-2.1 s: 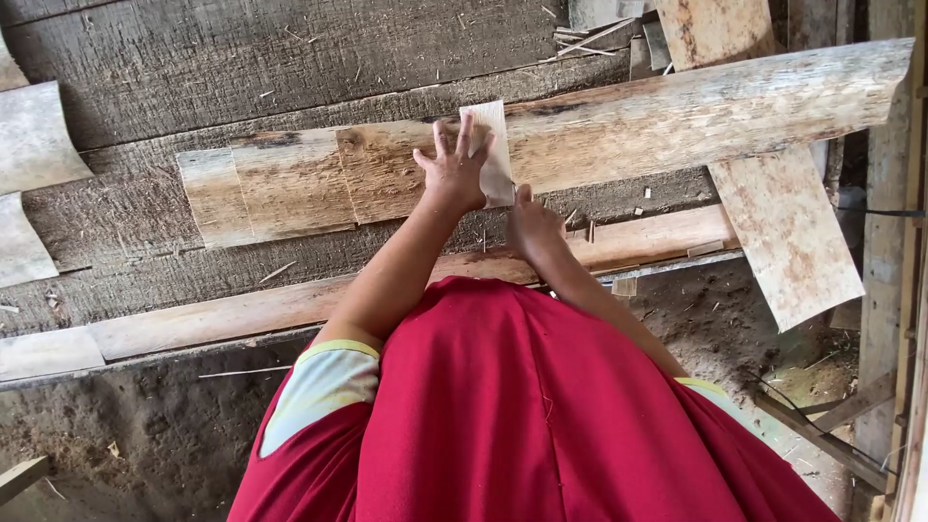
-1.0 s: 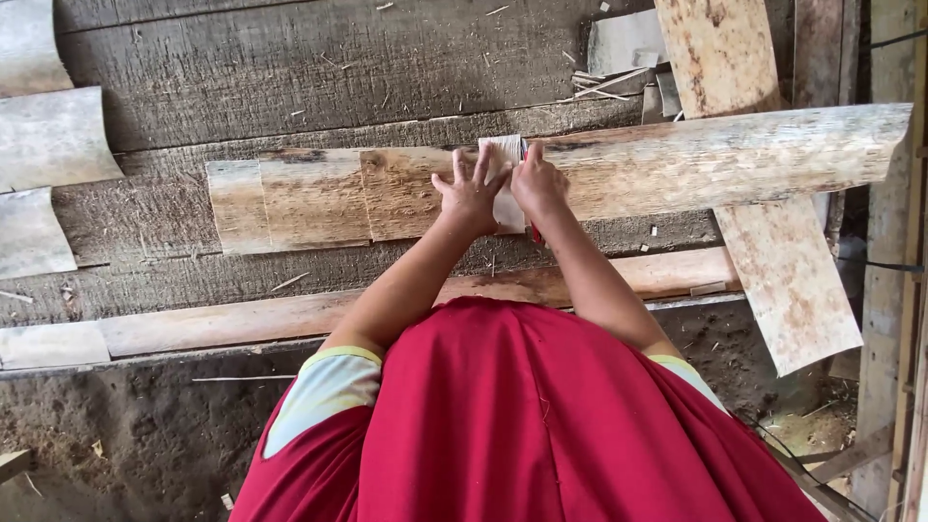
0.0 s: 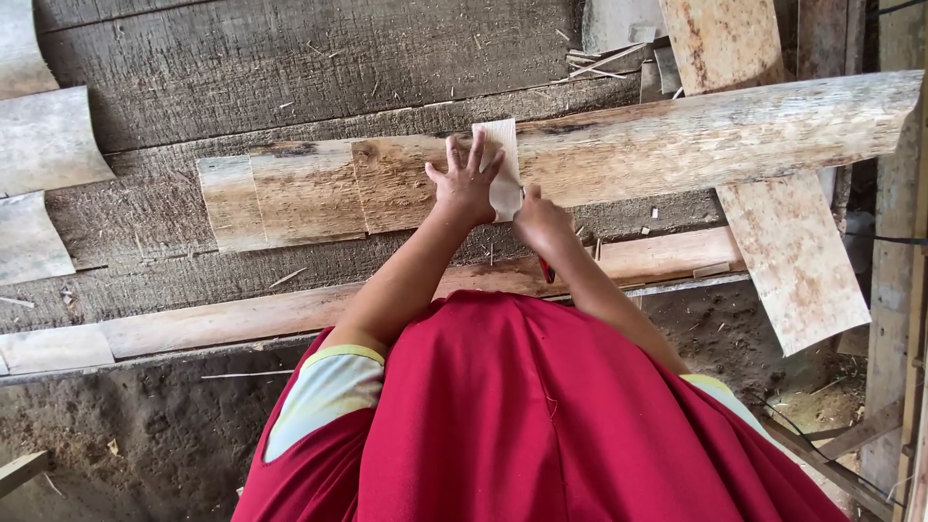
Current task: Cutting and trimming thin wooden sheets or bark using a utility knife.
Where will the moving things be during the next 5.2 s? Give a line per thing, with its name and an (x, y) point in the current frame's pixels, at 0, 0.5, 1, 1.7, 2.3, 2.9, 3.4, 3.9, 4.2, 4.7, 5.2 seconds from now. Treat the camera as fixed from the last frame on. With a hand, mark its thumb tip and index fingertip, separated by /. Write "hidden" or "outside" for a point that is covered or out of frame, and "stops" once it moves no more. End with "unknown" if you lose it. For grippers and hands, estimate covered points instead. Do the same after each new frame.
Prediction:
red utility knife: (541, 258) (530, 238) (527, 194) (539, 223) (530, 219) (604, 228) (624, 215) (645, 203) (555, 179) (520, 153) (480, 151)
long wood veneer strip: (718, 139) (718, 139) (718, 139) (718, 139) (718, 139) (731, 135) (785, 116) (781, 92) (702, 108) stops
small pale veneer template: (499, 168) (499, 168) (499, 168) (499, 168) (499, 168) (499, 168) (499, 168) (499, 168) (499, 168) (467, 130) (335, 166)
tan veneer piece with a knot: (425, 183) (425, 183) (425, 183) (425, 183) (425, 183) (425, 183) (425, 183) (425, 183) (425, 183) (411, 164) (321, 176)
left hand: (490, 210)/(497, 156) (498, 217)/(498, 157) (500, 220)/(499, 157) (505, 217)/(503, 156) (500, 214)/(502, 155) (494, 210)/(508, 149) (495, 206)/(509, 144) (492, 202)/(506, 144) (495, 197)/(494, 139) (366, 166)/(329, 138) (267, 159)/(259, 154)
right hand: (529, 213)/(537, 201) (526, 254)/(537, 243) (514, 153)/(524, 149) (520, 170)/(526, 165) (535, 237)/(538, 226) (605, 196)/(618, 202) (633, 179)/(642, 189) (658, 168)/(667, 175) (531, 185)/(550, 177) (513, 171)/(521, 144) (460, 172)/(480, 150)

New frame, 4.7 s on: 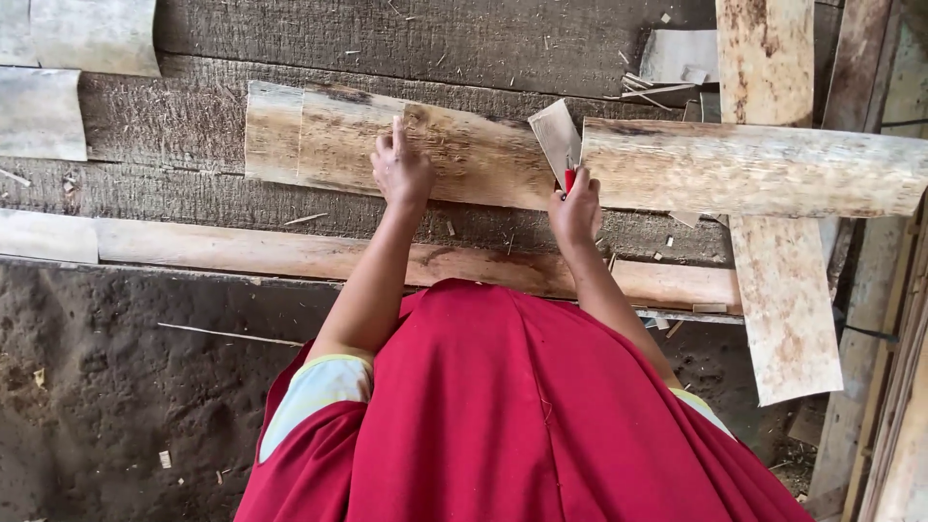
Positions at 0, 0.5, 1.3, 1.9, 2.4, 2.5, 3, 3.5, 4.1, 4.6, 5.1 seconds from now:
red utility knife: (570, 177) (540, 164) (504, 172) (485, 211) (514, 168) (517, 174) (478, 100) (452, 37) (423, 22) outside (438, 47)
small pale veneer template: (555, 138) (485, 126) stops
tan veneer piece with a knot: (478, 160) (402, 148) (401, 155) (383, 160) (411, 156) (414, 158) (343, 71) (333, 1) outside (321, 2) outside
left hand: (424, 154)/(397, 119) (337, 122)/(330, 115) (441, 196)/(459, 170) (429, 204)/(443, 180) (369, 163)/(346, 116) (372, 162)/(354, 118) (289, 91)/(249, 33) (341, 102)/(310, 50) (348, 103)/(318, 57) (306, 51)/outside (285, 57)/(276, 47)
right hand: (559, 192)/(573, 169) (517, 180)/(539, 164) (486, 185)/(507, 169) (469, 236)/(486, 229) (492, 174)/(505, 181) (495, 174)/(511, 176) (457, 112)/(472, 84) (424, 38)/(449, 22) (397, 31)/(417, 10) outside (408, 44)/(432, 32)

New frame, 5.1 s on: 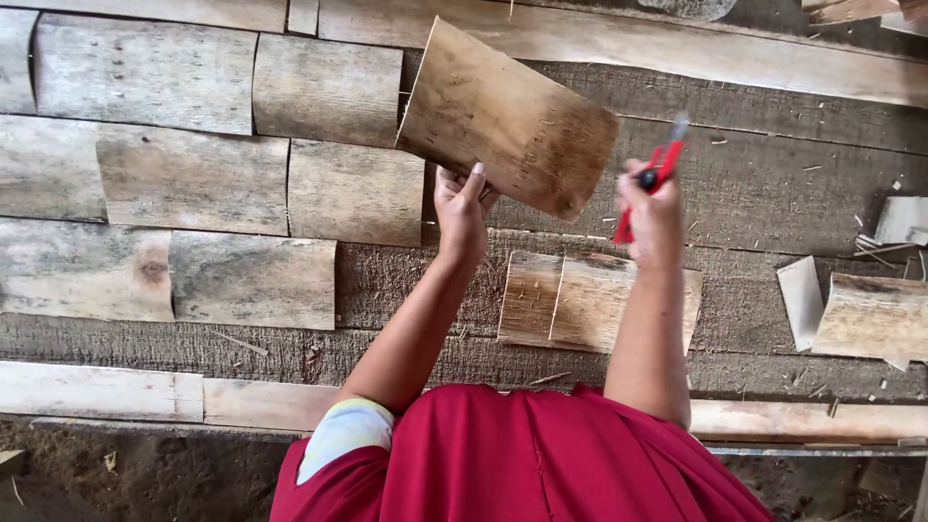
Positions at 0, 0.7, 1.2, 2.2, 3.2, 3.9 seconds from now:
red utility knife: (652, 177) (609, 140) (602, 134) (603, 126) (601, 129) (576, 149)
tan veneer piece with a knot: (506, 119) (495, 117) (489, 115) (488, 109) (488, 103) (480, 110)
left hand: (478, 168)/(463, 156) (512, 206)/(490, 167) stops
right hand: (622, 173)/(642, 161) (578, 149)/(595, 139) (571, 148)/(586, 135) (581, 145)/(589, 135) (578, 145)/(585, 135) (549, 172)/(578, 136)

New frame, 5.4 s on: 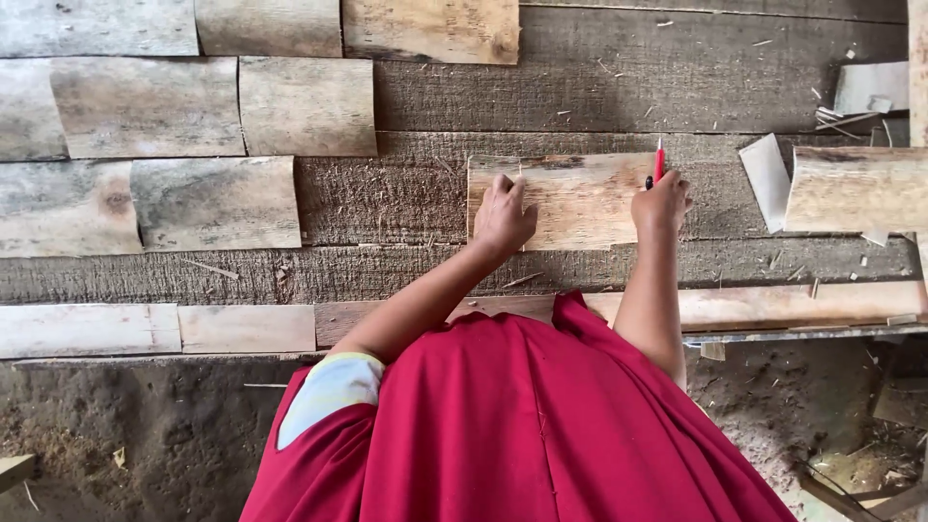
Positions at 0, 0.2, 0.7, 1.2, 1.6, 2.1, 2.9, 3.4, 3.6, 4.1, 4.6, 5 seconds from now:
red utility knife: (657, 165) (661, 159) (649, 114) (578, 112) (597, 115) (567, 158) (525, 175) (524, 172) (524, 172) (519, 164) stops
veneer piece with a dark edge stain: (583, 197) (581, 193) (534, 81) (469, 114) (488, 118) (447, 170) (410, 205) (403, 204) (401, 202) (394, 199) stops
veneer piece with a whitish edge: (489, 188) (489, 188) (535, 211) (614, 241) stops
left hand: (536, 210)/(523, 187) (525, 194)/(509, 165) (470, 187)/(474, 166) (477, 202)/(489, 186) (481, 193)/(485, 160) (476, 193)/(468, 153) (445, 218)/(426, 183) stops
right hand: (649, 190)/(661, 183) (641, 185)/(659, 173) (610, 111)/(635, 110) (548, 120)/(567, 113) (568, 123)/(583, 115) (538, 172)/(554, 165) (500, 187)/(513, 180) stops

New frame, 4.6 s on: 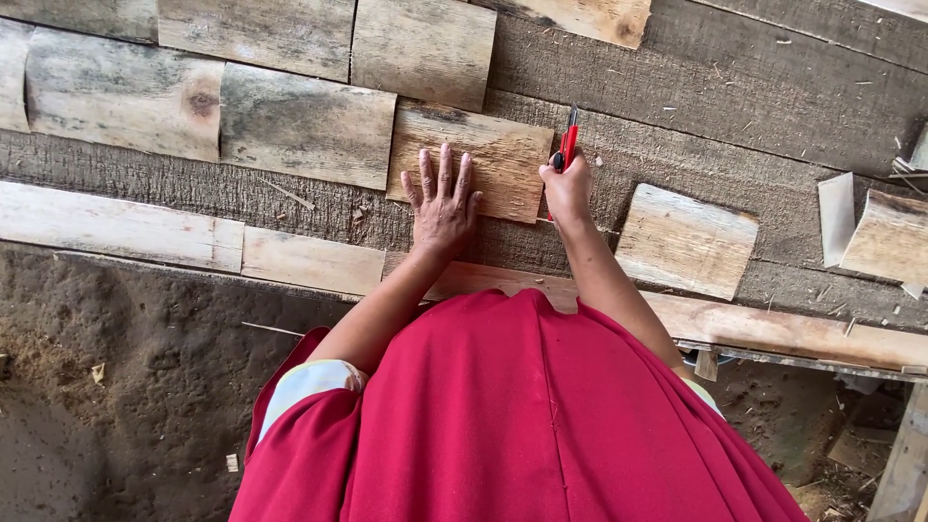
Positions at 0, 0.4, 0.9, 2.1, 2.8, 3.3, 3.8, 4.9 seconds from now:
red utility knife: (566, 148) (565, 148) (565, 152) (559, 154) (648, 182) (669, 164) (593, 114) (629, 105)
veneer piece with a dark edge stain: (470, 161) (472, 159) (473, 162) (476, 197) stops
veneer piece with a whitish edge: (686, 242) (686, 242) (686, 242) (686, 242) (643, 200) (610, 160) (490, 170) (431, 132)
left hand: (481, 194)/(468, 156) (480, 195)/(468, 157) (490, 179)/(479, 139) (519, 183)/(527, 147) (553, 204)/(548, 166) (511, 158)/(501, 118) (392, 161)/(382, 125) (351, 142)/(351, 113)
right hand: (546, 168)/(552, 162) (546, 168)/(551, 164) (545, 171)/(553, 167) (544, 168)/(550, 162) (638, 194)/(648, 191) (642, 172)/(657, 154) (565, 120)/(576, 114) (596, 114)/(608, 100)

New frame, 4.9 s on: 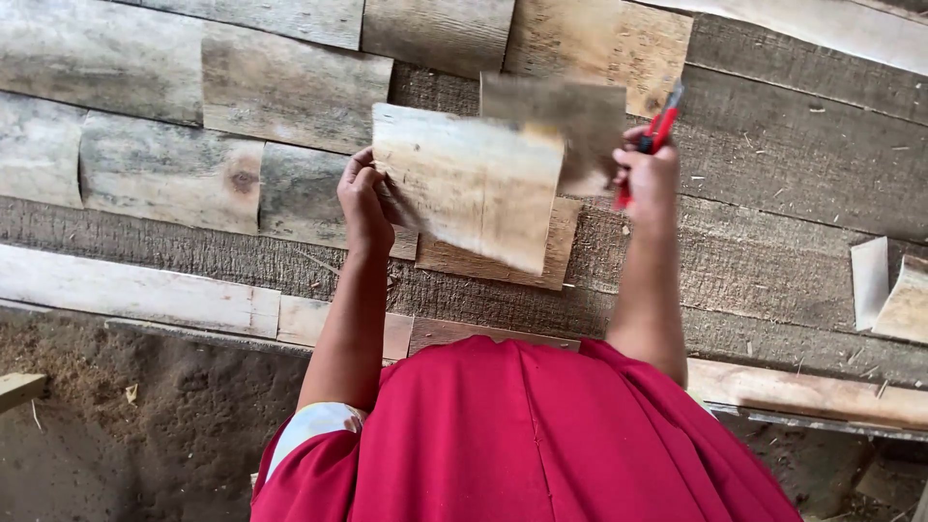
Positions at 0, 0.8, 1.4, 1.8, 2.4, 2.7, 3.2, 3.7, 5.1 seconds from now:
red utility knife: (651, 141) (606, 144) (607, 142) (583, 144) (643, 120) (601, 121) (576, 139) (562, 141) (687, 128)
veneer piece with a whitish edge: (468, 184) (499, 130) (504, 113) (482, 118) (497, 86) (500, 133) (480, 110) (468, 114) (568, 169)
plain beige veneer piece: (563, 123) (656, 264) stops
left hand: (379, 175)/(379, 147) (439, 150)/(420, 101) (389, 167)/(377, 124) (406, 167)/(395, 125) (430, 130)/(427, 71) (440, 131)/(455, 85) (465, 181)/(467, 136) (475, 177)/(465, 139) (510, 169)/(521, 148)
right hand: (618, 148)/(629, 136) (580, 152)/(588, 137) (581, 142)/(587, 138) (556, 146)/(562, 141) (597, 108)/(627, 103) (570, 137)/(581, 118) (553, 137)/(570, 125) (540, 141)/(558, 129) (655, 142)/(669, 120)

